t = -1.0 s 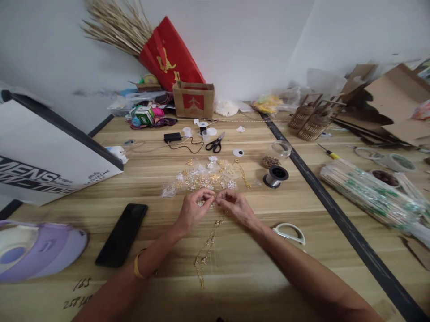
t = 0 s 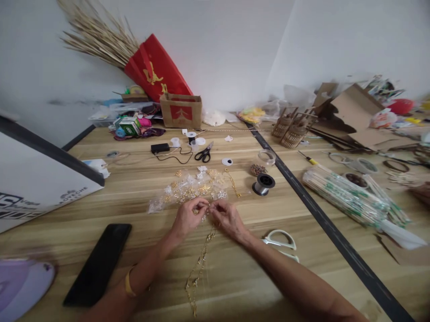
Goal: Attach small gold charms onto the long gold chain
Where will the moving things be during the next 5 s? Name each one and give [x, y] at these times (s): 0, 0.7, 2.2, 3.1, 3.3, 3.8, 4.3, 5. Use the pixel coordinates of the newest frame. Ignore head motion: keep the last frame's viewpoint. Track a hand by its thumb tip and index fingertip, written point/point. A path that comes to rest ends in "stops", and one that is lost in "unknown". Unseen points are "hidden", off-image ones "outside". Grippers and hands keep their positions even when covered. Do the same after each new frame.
left hand: [205, 207]/[209, 205] [207, 211]/[205, 218] [197, 195]/[202, 196] [213, 198]/[212, 202] [213, 197]/[212, 202] [212, 199]/[211, 204] [204, 203]/[215, 200] [210, 202]/[209, 206]
right hand: [211, 210]/[210, 212] [210, 213]/[210, 216] [204, 226]/[201, 228] stops

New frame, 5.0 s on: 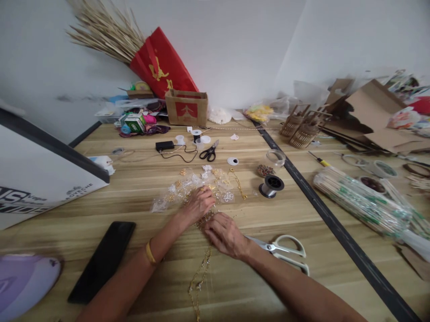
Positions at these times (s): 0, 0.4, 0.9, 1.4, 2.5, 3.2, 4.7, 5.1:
small gold charm: hidden [214, 198] [204, 214] [205, 223] stops
left hand: [214, 203]/[213, 207] [213, 204]/[212, 209] [205, 216]/[203, 215] [205, 227]/[204, 224] stops

